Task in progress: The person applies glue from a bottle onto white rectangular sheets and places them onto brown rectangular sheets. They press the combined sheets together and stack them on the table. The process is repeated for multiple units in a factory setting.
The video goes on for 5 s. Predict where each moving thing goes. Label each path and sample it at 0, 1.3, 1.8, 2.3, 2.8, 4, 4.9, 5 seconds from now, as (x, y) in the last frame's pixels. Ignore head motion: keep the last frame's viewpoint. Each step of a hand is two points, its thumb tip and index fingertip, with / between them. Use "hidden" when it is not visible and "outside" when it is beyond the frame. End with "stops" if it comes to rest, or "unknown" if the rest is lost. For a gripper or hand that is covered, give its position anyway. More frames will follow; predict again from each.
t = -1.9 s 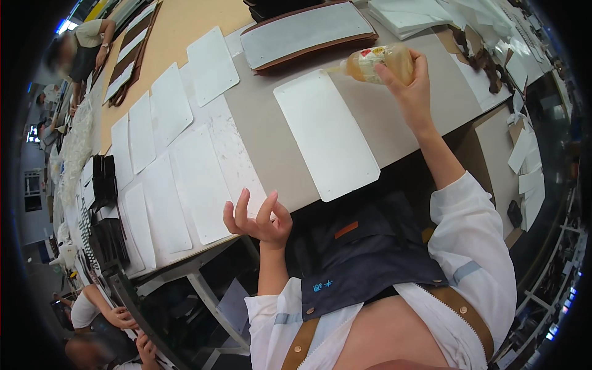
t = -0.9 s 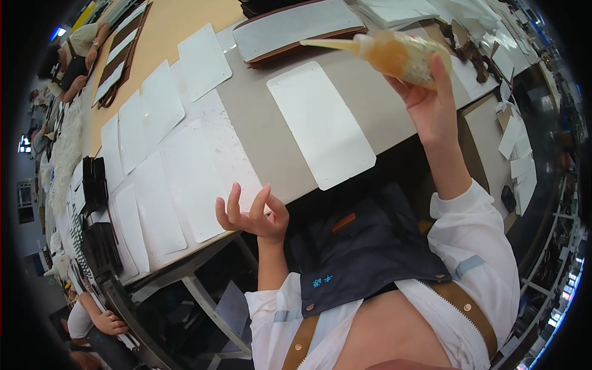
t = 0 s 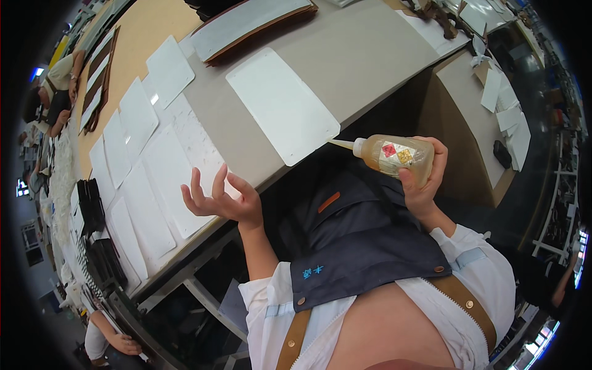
glue bottle: (394, 156) (410, 78) (410, 69) (391, 48) (386, 51) (384, 35) (252, 28) (251, 30)
white rectangular sheet: (282, 105) (270, 87) (102, 38) (89, 59) (97, 24) (137, 56) stops
left hand: (225, 175)/(221, 169) (279, 138)/(278, 121) unknown
right hand: (395, 170)/(422, 139) (432, 78)/(406, 67) (434, 70)/(408, 59) (415, 45)/(392, 39) (409, 49)/(390, 40) (411, 29)/(386, 22) (251, 22)/(251, 10) (251, 22)/(251, 10)

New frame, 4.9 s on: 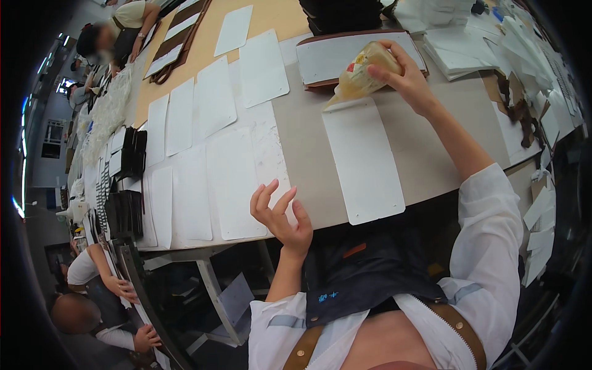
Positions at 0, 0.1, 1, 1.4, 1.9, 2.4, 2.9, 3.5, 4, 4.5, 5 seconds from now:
glue bottle: (365, 72) (363, 73) (384, 127) (394, 175) (427, 73) (420, 76) (438, 111) (457, 181) (450, 243) (427, 252) (447, 186)
right hand: (369, 69)/(369, 50) (368, 68)/(368, 50) (391, 121)/(384, 94) (406, 175)/(391, 139) (436, 67)/(436, 49) (425, 70)/(427, 50) (447, 105)/(443, 80) (470, 181)/(465, 148) (450, 257)/(477, 232) (414, 267)/(453, 241) (463, 197)/(465, 171)

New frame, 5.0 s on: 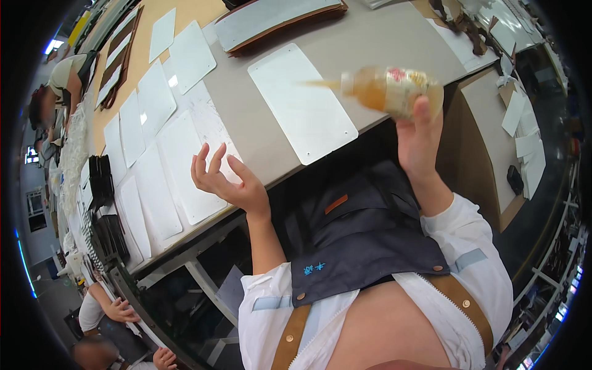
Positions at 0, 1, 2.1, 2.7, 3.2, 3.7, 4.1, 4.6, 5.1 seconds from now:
glue bottle: (390, 91) (312, 38) (469, 26) stops
white rectangular sheet: (302, 103) (302, 103) (302, 103) (301, 98) (223, 90) (130, 166) (106, 148) (165, 94) (180, 70)
brown sheet with pale lining: (278, 18) (278, 18) (278, 18) (278, 18) (279, 13) (277, 15) (280, 40) (311, 104) (315, 106)
left hand: (229, 159)/(225, 148) (236, 162)/(232, 151) (232, 160)/(229, 148) (323, 157)/(319, 124) (187, 129)/(180, 119) (100, 231)/(91, 221) (85, 234)/(79, 226) (126, 174)/(119, 160) (127, 140)/(124, 131)
right hand: (413, 96)/(410, 77) (307, 42)/(334, 20) (467, 30)/(454, 14) (453, 24)/(420, 18) (291, 30)/(287, 18) (295, 23)/(295, 20) (317, 44)/(316, 41) (335, 94)/(332, 77) (324, 39)/(318, 18)

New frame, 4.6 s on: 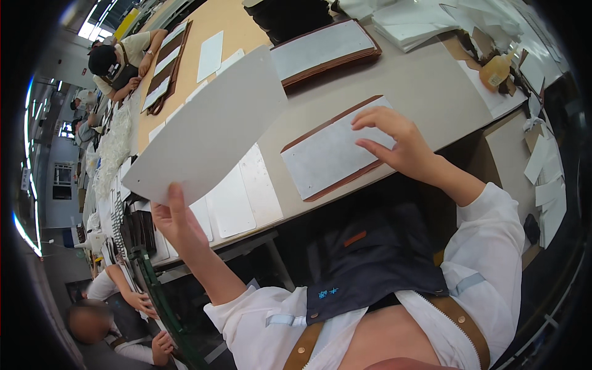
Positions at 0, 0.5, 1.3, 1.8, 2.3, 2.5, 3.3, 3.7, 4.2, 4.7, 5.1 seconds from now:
white rectangular sheet: (211, 128) (225, 109) outside (280, 0) stops
white rectangular sheet: (155, 149) (155, 149) (155, 149) (155, 149) (155, 149) (155, 149) (158, 157) (139, 154) (236, 79) (376, 120) (353, 129)
left hand: (171, 190)/(166, 176) (175, 162)/(173, 152) (267, 4)/outside (201, 104)/(187, 78) (223, 129)/(220, 110) (185, 150)/(181, 136) (164, 172)/(150, 178) (134, 160)/(128, 161) (220, 114)/(220, 119) (287, 137)/(287, 122) (296, 148)/(299, 141)
right hand: (360, 144)/(359, 128) (353, 91)/(350, 66) (419, 117)/(423, 100) (422, 116)/(424, 102) (429, 113)/(426, 102) (430, 114)/(427, 103) (442, 116)/(438, 109) (444, 107)/(438, 98) (369, 48)/(333, 71) (412, 106)/(395, 90) (409, 107)/(399, 97)

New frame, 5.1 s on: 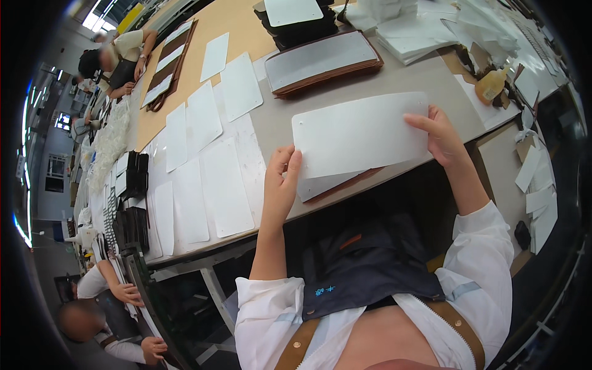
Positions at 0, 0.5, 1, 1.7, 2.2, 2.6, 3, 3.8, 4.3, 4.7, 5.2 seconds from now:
white rectangular sheet: (361, 134) (345, 151) (339, 153) (340, 152) (343, 152) (343, 155) stops
left hand: (299, 152)/(302, 145) (298, 182)/(294, 167) (302, 190)/(292, 168) (300, 190)/(295, 171) (301, 191)/(297, 172) (303, 191)/(299, 173) (303, 190)/(299, 172) (300, 192)/(298, 174) (299, 193)/(297, 173) (299, 192)/(297, 174) (295, 188)/(292, 171)
right hand: (408, 117)/(399, 108) (387, 128)/(382, 121) (377, 131)/(374, 121) (383, 131)/(390, 100) (384, 130)/(383, 111) (385, 130)/(384, 115) (384, 130)/(382, 114) (390, 131)/(387, 118) (391, 134)/(386, 120) (389, 132)/(386, 120) (392, 129)/(385, 115)

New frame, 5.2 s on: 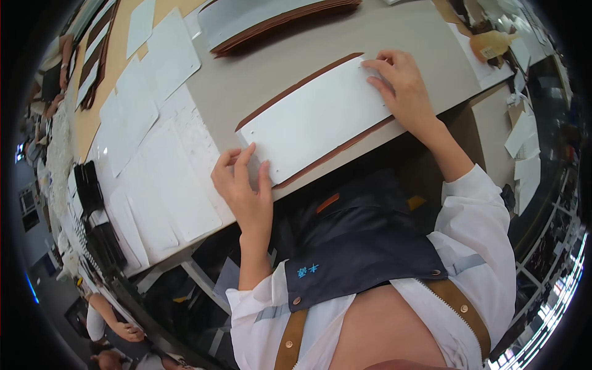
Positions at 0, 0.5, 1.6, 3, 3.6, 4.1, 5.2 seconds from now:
glue bottle: (489, 44) (489, 44) (489, 44) (489, 44) (489, 44) (482, 24) (486, 9)
brown sheet with pale lining: (314, 121) (314, 121) (314, 121) (304, 102) (441, 68) (435, 74) (465, 57)
white rectangular sheet: (315, 120) (316, 115) (316, 115) (303, 100) (440, 67) (435, 73) (465, 57)
left hand: (257, 168)/(250, 149) (255, 178)/(239, 150) (293, 156)/(268, 124) (273, 92)/(262, 88) (329, 93)/(329, 85) (326, 112)/(329, 105) (340, 109)/(341, 107)
right hand: (373, 82)/(365, 66) (299, 171)/(275, 124) (322, 129)/(311, 83) (381, 127)/(398, 94) (484, 84)/(484, 78) (457, 21)/(474, 18) (501, 87)/(487, 63)

